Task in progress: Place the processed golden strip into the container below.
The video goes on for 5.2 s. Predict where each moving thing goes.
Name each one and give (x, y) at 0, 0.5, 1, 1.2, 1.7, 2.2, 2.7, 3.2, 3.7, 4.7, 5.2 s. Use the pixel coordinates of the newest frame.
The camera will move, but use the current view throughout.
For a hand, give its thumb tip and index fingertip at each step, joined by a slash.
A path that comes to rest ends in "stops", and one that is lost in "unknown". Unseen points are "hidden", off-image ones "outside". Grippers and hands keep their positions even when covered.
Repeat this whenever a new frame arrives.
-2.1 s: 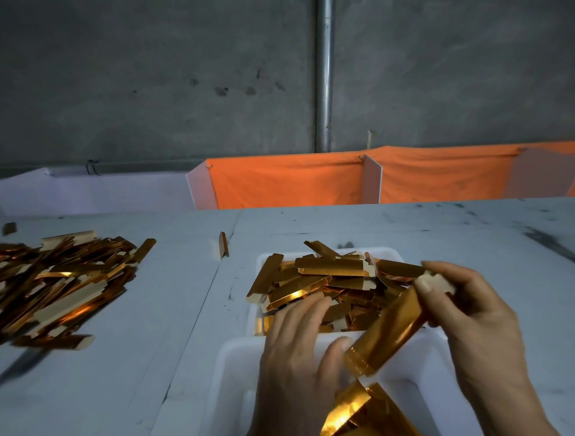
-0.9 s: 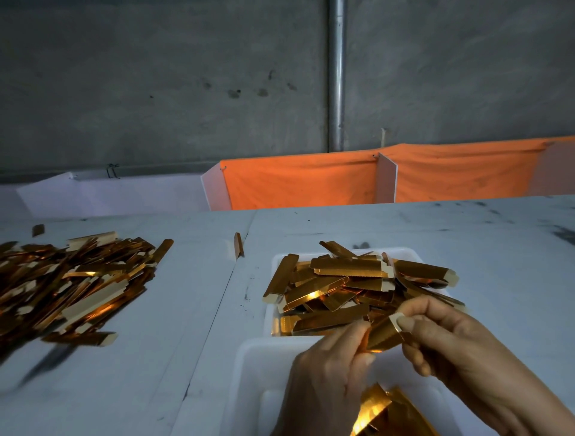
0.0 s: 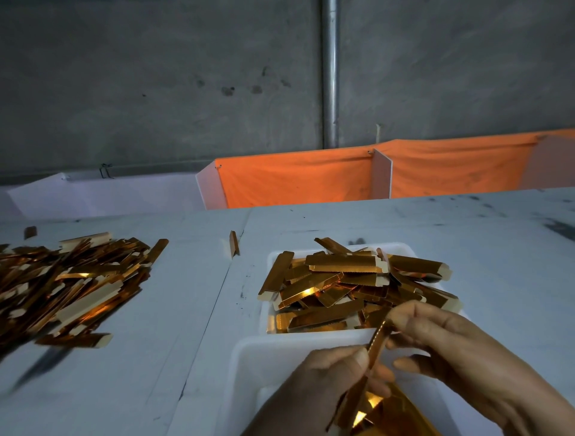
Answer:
small gold foil carton: (361, 381) (363, 383) (365, 385) (360, 344) (354, 334) (377, 326) (373, 327) (369, 330) (370, 336) (356, 343) (361, 350)

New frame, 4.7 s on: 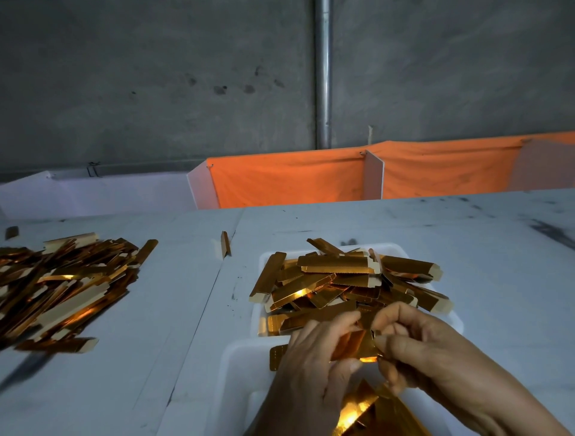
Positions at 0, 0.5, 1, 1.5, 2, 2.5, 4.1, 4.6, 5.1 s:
small gold foil carton: (349, 346) (354, 352) (348, 354) (350, 349) (343, 321) (343, 355) (356, 358) (353, 351) (339, 351)
left hand: (361, 358)/(372, 312) (355, 357)/(368, 343) (365, 362)/(372, 346) (365, 359)/(366, 310) (350, 342)/(336, 307) (351, 352)/(355, 324) (343, 348)/(352, 341) (377, 348)/(362, 295) (368, 355)/(361, 308)
right hand: (368, 349)/(366, 337) (365, 343)/(364, 334) (375, 342)/(360, 335) (367, 315)/(332, 339) (342, 365)/(351, 345) (373, 311)/(360, 306) (351, 342)/(352, 353) (356, 330)/(352, 337) (367, 331)/(365, 331)

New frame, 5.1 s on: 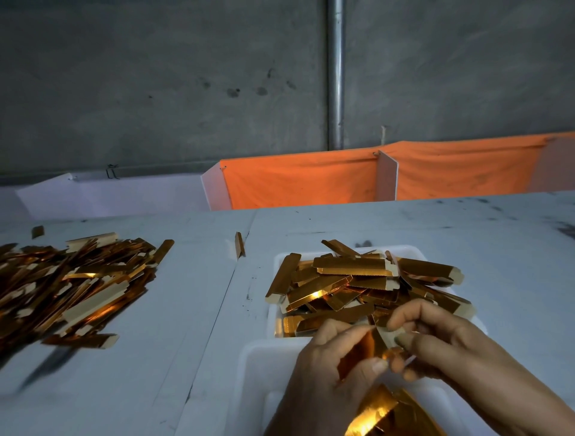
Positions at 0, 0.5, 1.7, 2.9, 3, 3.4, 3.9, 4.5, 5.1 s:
small gold foil carton: (359, 354) (362, 360) (357, 364) (360, 362) (359, 362) (364, 366) (368, 361) (362, 359) (374, 366)
left hand: (390, 359)/(381, 311) (388, 369)/(388, 320) (392, 379)/(390, 326) (385, 376)/(379, 353) (385, 376)/(379, 354) (379, 371)/(381, 349) (377, 368)/(384, 349) (383, 368)/(384, 336) (391, 381)/(399, 359)
right hand: (388, 335)/(386, 335) (377, 361)/(381, 356) (376, 356)/(371, 347) (382, 348)/(375, 342) (382, 348)/(373, 342) (376, 354)/(373, 343) (380, 355)/(375, 342) (374, 349)/(371, 334) (388, 364)/(383, 353)

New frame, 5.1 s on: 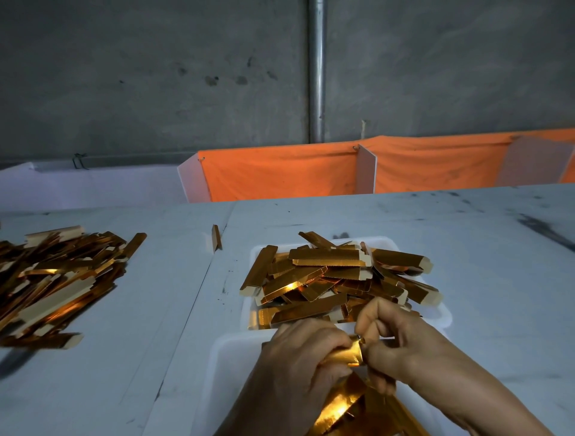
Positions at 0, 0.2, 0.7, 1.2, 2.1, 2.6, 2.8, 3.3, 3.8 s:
small gold foil carton: (343, 354) (343, 351) (346, 358) (345, 352) (336, 342) (335, 345) (337, 346) (326, 338) (322, 338)
left hand: (358, 368)/(367, 346) (356, 361)/(358, 339) (354, 365)/(360, 350) (358, 361)/(363, 334) (349, 346)/(349, 323) (351, 350)/(350, 325) (352, 352)/(355, 326) (347, 349)/(351, 325) (348, 352)/(346, 321)
right hand: (358, 352)/(353, 341) (358, 351)/(354, 338) (358, 348)/(352, 341) (358, 332)/(343, 327) (354, 322)/(351, 324) (357, 326)/(351, 325) (361, 332)/(343, 317) (352, 332)/(336, 316) (348, 316)/(341, 318)

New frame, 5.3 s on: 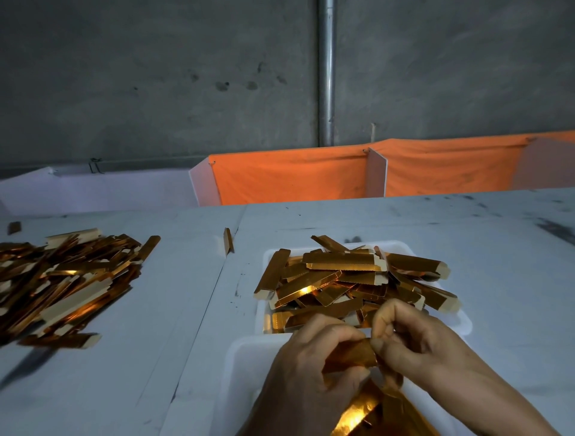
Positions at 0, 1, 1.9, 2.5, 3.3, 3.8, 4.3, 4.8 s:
left hand: (378, 374)/(378, 331) (375, 374)/(376, 331) (369, 365)/(373, 321) (372, 378)/(378, 329) (368, 375)/(372, 327) (368, 374)/(372, 326) (364, 364)/(365, 336) (369, 370)/(367, 344)
right hand: (367, 344)/(375, 349) (370, 344)/(367, 340) (364, 354)/(363, 344) (372, 373)/(376, 352) (367, 351)/(366, 348) (363, 347)/(367, 347) (362, 352)/(363, 337) (370, 356)/(367, 348)

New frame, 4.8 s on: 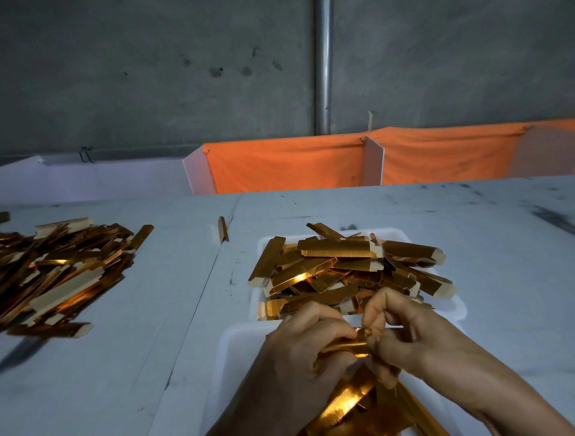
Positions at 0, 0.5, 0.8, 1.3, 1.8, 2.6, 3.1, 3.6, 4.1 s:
small gold foil carton: (344, 347) (348, 347) (347, 348) (348, 344) (338, 339) (333, 337) (338, 337) stops
left hand: (363, 354)/(362, 329) (366, 357)/(368, 333) (364, 352)/(369, 327) (364, 347)/(370, 318) (357, 340)/(364, 311) (359, 338)/(363, 318) (355, 338)/(363, 306) (358, 340)/(367, 316) (355, 338)/(366, 315)
right hand: (365, 341)/(362, 333) (363, 337)/(358, 335) (359, 330)/(357, 330) (378, 334)/(364, 324) (379, 331)/(358, 321) (376, 336)/(350, 318) (369, 324)/(345, 315) (370, 326)/(351, 322) (367, 325)/(355, 322)

